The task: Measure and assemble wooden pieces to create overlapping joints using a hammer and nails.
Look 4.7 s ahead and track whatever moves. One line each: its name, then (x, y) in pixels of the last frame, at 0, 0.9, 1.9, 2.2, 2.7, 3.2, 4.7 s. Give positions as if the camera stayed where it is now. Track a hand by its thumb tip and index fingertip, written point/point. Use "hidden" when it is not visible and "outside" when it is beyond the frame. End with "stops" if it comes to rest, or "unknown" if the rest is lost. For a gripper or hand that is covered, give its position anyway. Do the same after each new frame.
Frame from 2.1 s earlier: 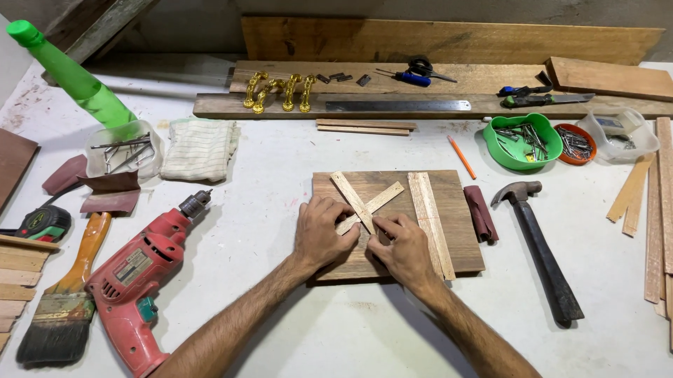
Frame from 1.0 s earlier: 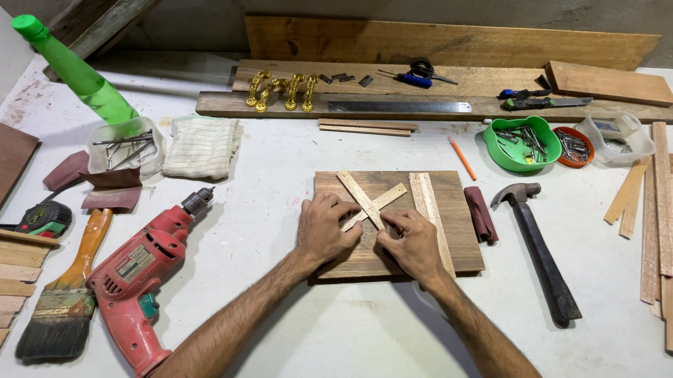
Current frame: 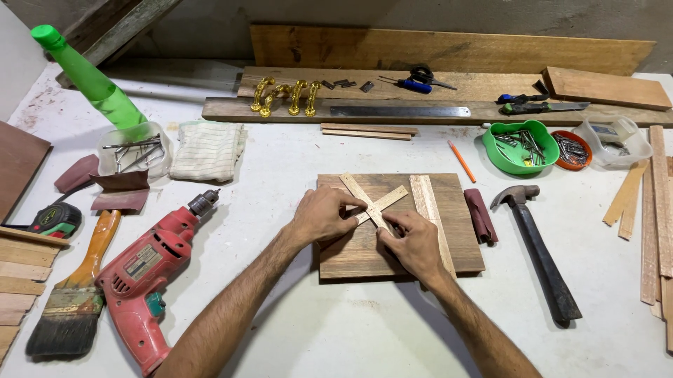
left hand: (354, 219)/(360, 208) (354, 218)/(362, 207) (386, 180)/(391, 177) (335, 190)/(338, 185) (380, 203)/(381, 200) (507, 175)/(510, 172) (611, 135)/(611, 127)
right hand: (380, 230)/(385, 215) (382, 230)/(388, 212) (478, 221)/(478, 210) (447, 211)/(442, 201) (489, 198)/(489, 192) (573, 177)/(570, 173) (619, 137)/(617, 134)

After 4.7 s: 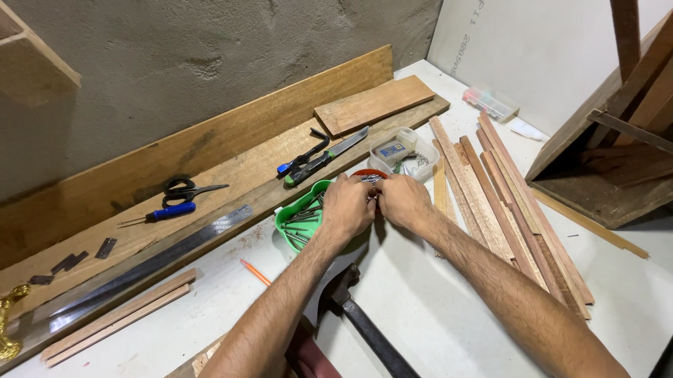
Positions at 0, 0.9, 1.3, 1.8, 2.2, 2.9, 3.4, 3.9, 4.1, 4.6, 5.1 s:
claw hammer with black handle: (373, 338) (373, 338) (385, 333) (323, 377) outside outside outside outside outside outside outside
small metal nail: hidden (344, 323) outside outside outside outside outside outside hidden hidden hidden
left hand: (372, 205)/(368, 195) (336, 331)/(334, 318) outside outside outside outside outside outside outside outside outside
right hand: (384, 197)/(382, 192) (350, 327)/(360, 316) (355, 364)/(371, 339) outside outside outside outside outside outside outside outside

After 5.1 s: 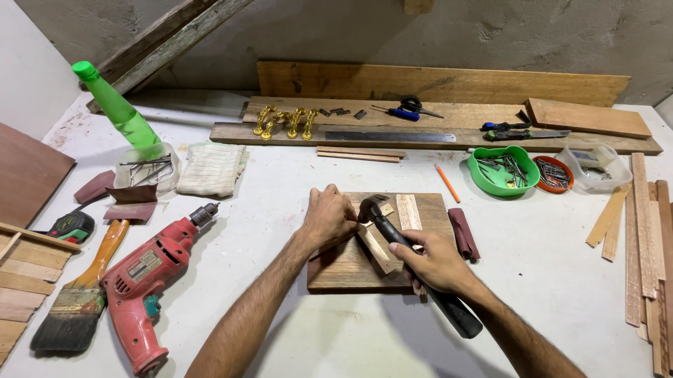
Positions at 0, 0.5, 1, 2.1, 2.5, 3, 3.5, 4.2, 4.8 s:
claw hammer with black handle: (419, 264) (418, 264) (414, 258) (408, 258) (409, 263) (410, 264) (409, 269) (433, 266) (432, 274)
left hand: (363, 231)/(353, 223) (360, 228)/(351, 223) (356, 232)/(352, 208) (357, 237)/(351, 203) (358, 237)/(350, 208) (357, 236)/(351, 208) (358, 236)/(352, 207) (356, 224)/(352, 219) (354, 226)/(346, 226)
right hand: (393, 248)/(391, 250) (391, 250)/(391, 254) (391, 243)/(389, 242) (389, 242)/(385, 238) (388, 247)/(386, 240) (388, 248)/(385, 247) (388, 254)/(385, 246) (413, 248)/(410, 246) (412, 256)/(408, 257)

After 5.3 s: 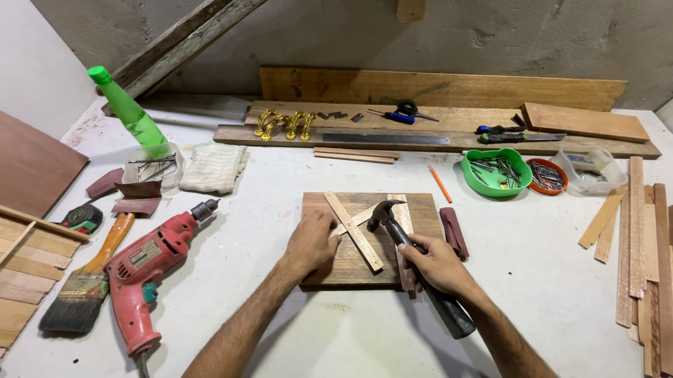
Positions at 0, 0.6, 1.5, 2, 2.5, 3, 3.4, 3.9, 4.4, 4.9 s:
claw hammer with black handle: (420, 266) (421, 269) (398, 196) (366, 189) (350, 188) (355, 196) (360, 200) (362, 205) (374, 196) (444, 199)
thin light wooden strip: (352, 231) (352, 231) (352, 231) (352, 231) (352, 231) (355, 233) (353, 232) (353, 233) (334, 220) (353, 219)
thin light wooden strip: (344, 227) (344, 227) (344, 227) (344, 227) (344, 227) (340, 233) (338, 235) (339, 234) (323, 219) (342, 219)
left hand: (341, 241)/(329, 222) (333, 235)/(328, 230) (335, 240)/(329, 233) (321, 242)/(325, 232) (330, 245)/(332, 217) (337, 245)/(340, 226) (339, 248)/(340, 221) (342, 239)/(341, 211) (324, 231)/(325, 211) (346, 236)/(351, 206)
right hand: (401, 248)/(396, 250) (408, 243)/(404, 216) (384, 175)/(387, 184) (343, 171)/(357, 178) (329, 169)/(343, 177) (336, 179)/(345, 194) (342, 182)/(347, 196) (342, 187)/(347, 198) (354, 179)/(364, 189) (419, 178)/(431, 197)

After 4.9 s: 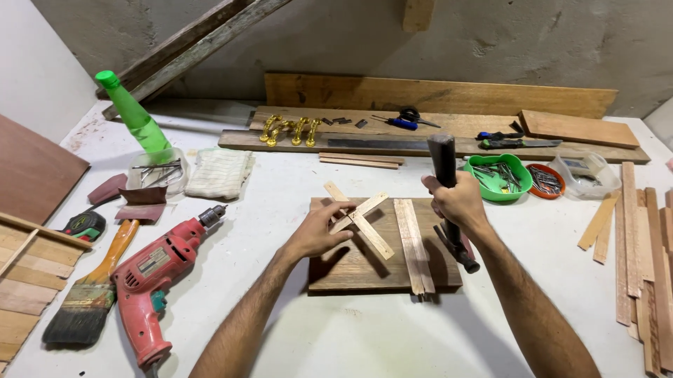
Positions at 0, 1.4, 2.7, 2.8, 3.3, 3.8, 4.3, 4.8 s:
claw hammer with black handle: (449, 200) (496, 247) (501, 246) stops
thin light wooden strip: (359, 219) (349, 237) (320, 233) stops
thin light wooden strip: (348, 219) (351, 228) (325, 222) stops
thin pale wooden strip: (409, 246) (409, 246) (409, 246) (401, 236) (386, 237) (395, 237) stops
thin pale wooden strip: (420, 246) (420, 246) (403, 235) (410, 235) (424, 236) (401, 236) (396, 235) (395, 235)
left hand: (351, 237)/(355, 207) (347, 231)/(357, 211) (379, 258)/(380, 243) (402, 263)/(399, 243) (378, 268)/(381, 249) (375, 259)/(377, 251) (393, 248)/(385, 236) (390, 248)/(383, 236)
right hand: (423, 179)/(436, 197) (457, 249)/(472, 227) (405, 243)/(417, 236) (410, 242)/(415, 236) (423, 247)/(433, 240) (411, 252)/(416, 242) (403, 254)/(406, 239) (404, 254)/(405, 240)

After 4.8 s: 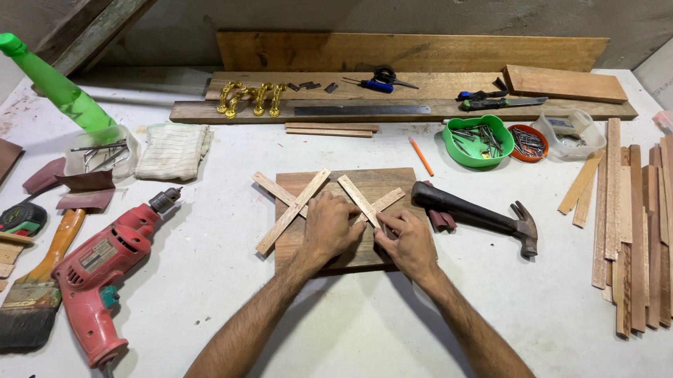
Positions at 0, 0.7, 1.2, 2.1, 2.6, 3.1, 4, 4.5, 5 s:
claw hammer with black handle: (475, 212) (475, 212) (475, 212) (475, 212) (475, 212) (475, 212) (473, 210) (498, 216) (448, 233)
small metal nail: hidden hidden hidden hidden hidden hidden (462, 158) (374, 199) (375, 203)
left hand: (364, 225)/(356, 212) (363, 225)/(356, 213) (366, 225)/(358, 208) (535, 161)/(532, 158) (554, 134)/(552, 127) (561, 130)/(570, 119) (460, 164)/(459, 158) (371, 199)/(371, 195) (374, 201)/(375, 197)
right hand: (377, 231)/(378, 216) (376, 231)/(378, 214) (379, 232)/(387, 211) (565, 162)/(565, 160) (555, 140)/(557, 137) (576, 127)/(576, 131) (511, 192)/(497, 212) (513, 200)/(510, 197) (433, 214)/(448, 181)

